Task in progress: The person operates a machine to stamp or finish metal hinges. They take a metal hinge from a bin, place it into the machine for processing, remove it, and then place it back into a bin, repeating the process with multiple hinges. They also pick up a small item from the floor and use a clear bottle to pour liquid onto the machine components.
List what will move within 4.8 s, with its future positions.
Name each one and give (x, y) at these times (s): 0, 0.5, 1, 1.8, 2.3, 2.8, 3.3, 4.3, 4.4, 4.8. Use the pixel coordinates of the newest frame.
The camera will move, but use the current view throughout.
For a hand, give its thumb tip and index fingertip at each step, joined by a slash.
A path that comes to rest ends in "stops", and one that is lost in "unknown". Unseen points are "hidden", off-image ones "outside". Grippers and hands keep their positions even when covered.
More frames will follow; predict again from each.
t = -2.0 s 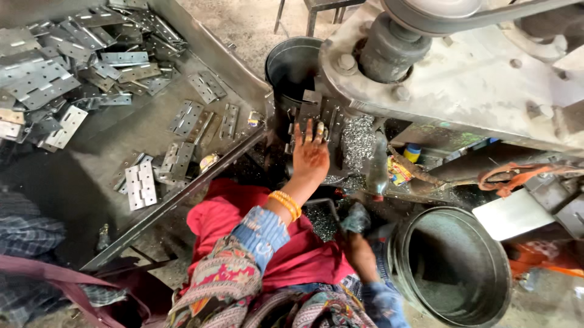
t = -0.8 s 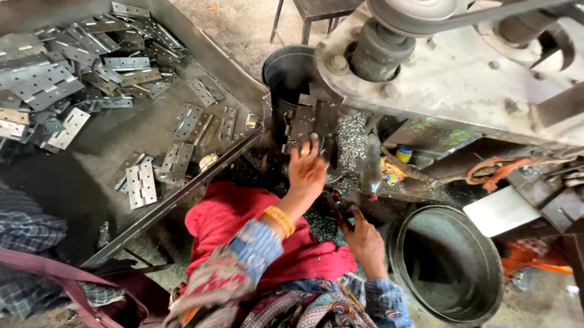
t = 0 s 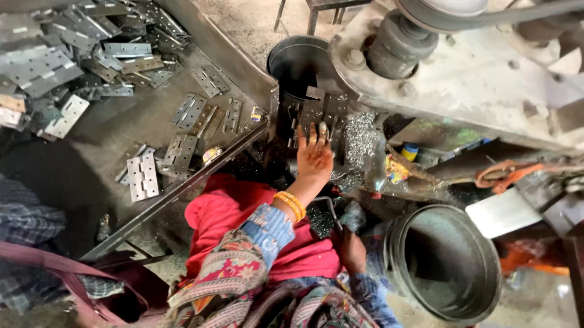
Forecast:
bent metal machine lever: (334, 215) (333, 215) (337, 205) (335, 195) (344, 204) (342, 204) (343, 210) (335, 214) (337, 208) (347, 212)
steel hinge: (328, 130) (332, 123) (335, 115) (335, 115) (335, 115) (335, 115) (335, 115) hidden hidden hidden
steel hinge: (189, 111) (189, 111) (189, 111) (193, 107) (298, 138) (330, 148) (331, 138) (338, 119) (337, 117) (340, 148)
left hand: (309, 137)/(312, 123) (306, 134)/(306, 121) (305, 131)/(308, 125) (190, 116)/(180, 113) (294, 148)/(302, 133) (329, 166)/(323, 161) (322, 153)/(322, 138) (309, 123)/(309, 112) (316, 132)/(317, 119) (349, 160)/(349, 144)
right hand: (335, 234)/(344, 234) (335, 236)/(341, 231) (345, 227)/(357, 224) (361, 201)/(369, 199) (362, 206)/(373, 200) (356, 210)/(369, 206) (344, 228)/(351, 235) (336, 232)/(344, 233) (341, 230)/(351, 227) (360, 212)/(371, 207)

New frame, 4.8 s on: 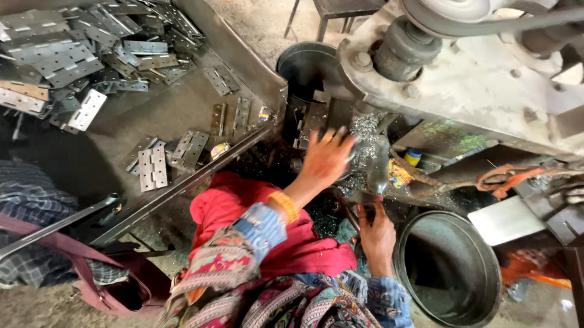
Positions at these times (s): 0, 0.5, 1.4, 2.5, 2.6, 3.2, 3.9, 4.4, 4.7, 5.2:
bent metal machine lever: (347, 209) (344, 204) (343, 212) (340, 213) (340, 208) (343, 198) (323, 203) (349, 218) (345, 209) (341, 216)
steel hinge: (341, 146) (325, 151) (329, 133) (341, 115) stops
folded steel hinge: (241, 116) (241, 116) (241, 116) (241, 116) (241, 116) (249, 104) (315, 169) (334, 154) (330, 150) (332, 141)
left hand: (350, 158)/(350, 143) (305, 147)/(309, 136) (313, 133)/(311, 121) (332, 131)/(328, 115) (323, 144)/(323, 131) (249, 107)/(250, 108) (319, 172)/(316, 152) (337, 167)/(334, 157) (329, 170)/(322, 164) (310, 139)/(315, 128)
right hand: (360, 209)/(370, 205) (345, 212)/(360, 205) (345, 229)/(354, 233) (340, 232)/(350, 237) (347, 229)/(356, 232) (365, 205)/(371, 205) (316, 196)/(332, 171) (358, 190)/(360, 183) (347, 229)/(360, 218) (343, 236)/(352, 238)

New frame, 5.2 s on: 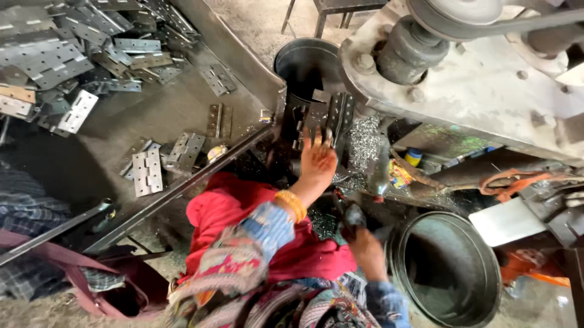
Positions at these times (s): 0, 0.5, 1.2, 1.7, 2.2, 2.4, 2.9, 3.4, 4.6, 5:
folded steel hinge: (332, 136) (333, 120) (329, 124) (351, 145) (353, 160) (345, 147) (331, 144) (332, 130) (330, 116) (339, 111)
left hand: (310, 134)/(315, 122) (311, 129)/(309, 116) (322, 149)/(319, 127) (351, 154)/(354, 143) (347, 168)/(347, 155) (340, 161)/(345, 148) (337, 164)/(328, 144) (315, 133)/(329, 122) (309, 124)/(309, 112) (311, 142)/(312, 129)
right hand: (343, 231)/(352, 233) (341, 230)/(351, 229) (344, 226)/(356, 221) (343, 221)/(356, 221) (344, 220)/(356, 222) (345, 221)/(358, 222) (344, 223)/(359, 216) (343, 228)/(354, 231) (340, 229)/(348, 229) (344, 232)/(356, 230)

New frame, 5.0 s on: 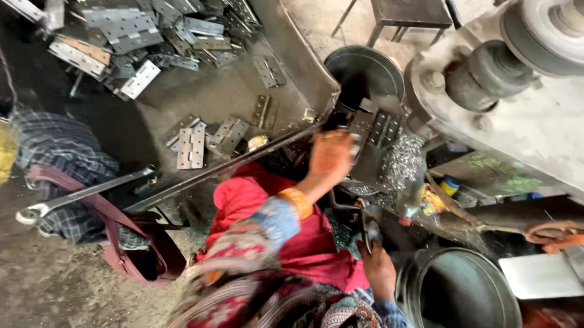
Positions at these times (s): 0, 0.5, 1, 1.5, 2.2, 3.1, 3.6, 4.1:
brownish steel hinge: (264, 111) (264, 98) (320, 116) (377, 156) (374, 140) (369, 153) (393, 156) (377, 147)
left hand: (349, 151)/(352, 139) (276, 104)/(262, 98) (321, 123)/(317, 116) (364, 170)/(362, 158) (352, 139)/(357, 126) (350, 178)/(358, 163) (387, 165)/(388, 154) (355, 150)/(355, 129)

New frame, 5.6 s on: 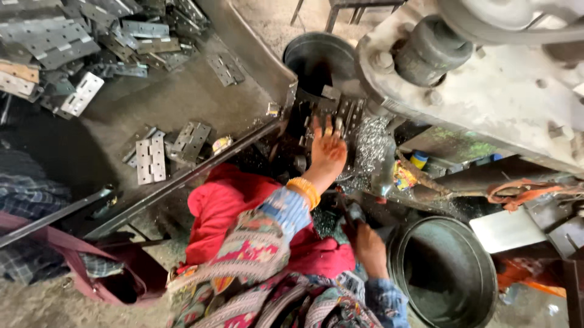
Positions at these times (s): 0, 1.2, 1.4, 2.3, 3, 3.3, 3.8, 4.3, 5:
brownish steel hinge: (348, 118) (360, 108) (360, 108) (360, 108) (360, 108) (360, 108) hidden hidden hidden
steel hinge: (191, 141) (261, 111) (345, 154) (353, 136) (347, 137) (346, 133) (354, 125) (349, 119) (352, 144)
left hand: (328, 133)/(330, 114) (243, 114)/(244, 112) (328, 145)/(330, 129) (326, 131)/(330, 117) (322, 143)/(327, 127) (324, 138)/(323, 122) (325, 133)/(328, 119) (327, 135)/(329, 122) (346, 167)/(345, 158)

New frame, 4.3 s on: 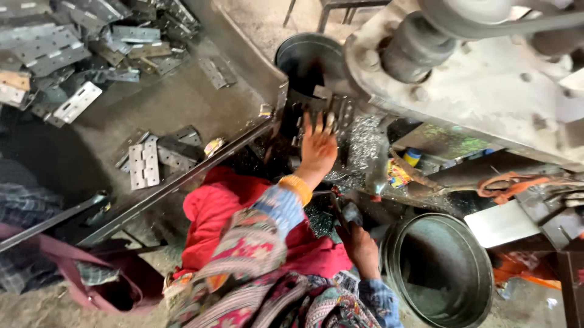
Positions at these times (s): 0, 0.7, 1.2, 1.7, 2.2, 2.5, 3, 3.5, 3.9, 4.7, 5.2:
bent metal machine lever: (338, 210) (344, 209) (335, 210) (335, 208) (336, 206) (338, 211) (342, 211) (345, 203) (342, 218) (341, 200) (350, 214)
steel hinge: (339, 114) (341, 137) (334, 140) (333, 138) (337, 125) (344, 118) (345, 115) (349, 113) stops
steel hinge: (217, 72) (217, 72) (217, 72) (217, 72) (217, 72) (217, 72) (217, 72) (217, 72) (213, 62) (234, 107) (344, 158)
left hand: (319, 131)/(320, 118) (338, 162)/(337, 153) (321, 145)/(321, 130) (310, 135)/(304, 119) (316, 128)/(320, 114) (321, 130)/(322, 113) (318, 123)/(318, 111) (326, 135)/(324, 121) (234, 84)/(215, 65) (247, 108)/(247, 101) (347, 177)/(345, 161)
right hand: (339, 230)/(350, 230) (343, 222)/(355, 223) (336, 227)/(345, 229) (333, 229)/(340, 227) (339, 230)/(343, 225) (335, 230)/(344, 231) (341, 228)/(352, 232) (344, 230)/(351, 231) (339, 217)/(348, 214) (342, 231)/(353, 222) (347, 228)/(360, 221)

